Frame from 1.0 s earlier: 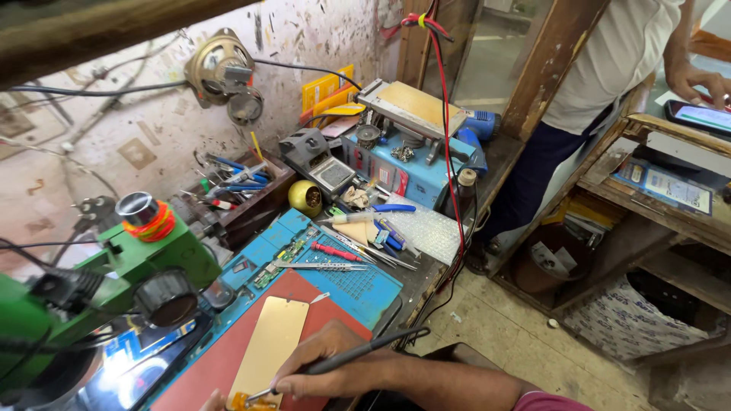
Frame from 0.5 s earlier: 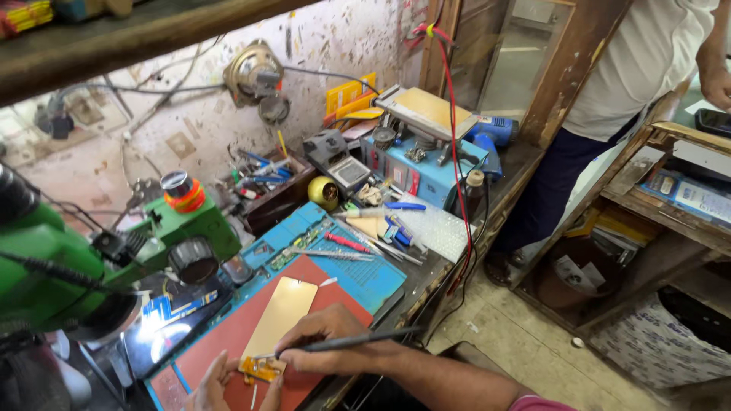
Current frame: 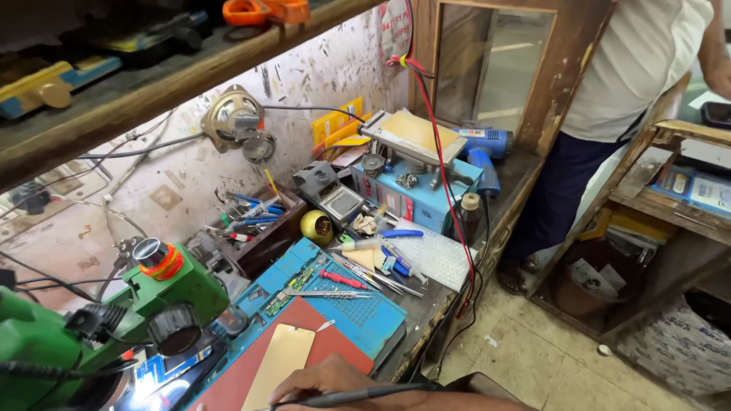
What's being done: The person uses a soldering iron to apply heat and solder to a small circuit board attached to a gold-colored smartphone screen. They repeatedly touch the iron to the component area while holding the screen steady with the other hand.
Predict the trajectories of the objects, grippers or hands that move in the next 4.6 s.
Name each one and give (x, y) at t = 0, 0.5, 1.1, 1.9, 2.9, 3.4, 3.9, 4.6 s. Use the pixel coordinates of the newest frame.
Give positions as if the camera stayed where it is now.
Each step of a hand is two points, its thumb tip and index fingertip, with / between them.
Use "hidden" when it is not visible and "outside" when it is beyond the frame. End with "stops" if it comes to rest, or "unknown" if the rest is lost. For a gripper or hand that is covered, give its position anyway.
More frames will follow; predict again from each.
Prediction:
black-handled soldering iron: (340, 396) outside (330, 407) (327, 406) (329, 400) (418, 269) (414, 245) (368, 345)
translucent flux syringe: (361, 244) (361, 244) (361, 244) (361, 244) (361, 244) (361, 244) (373, 230) (327, 371)
right hand: (294, 408)/(285, 401) outside outside/(289, 406) outside/(289, 402) outside/(288, 402) (379, 257)/(380, 253) (389, 235)/(387, 222) (348, 360)/(348, 339)

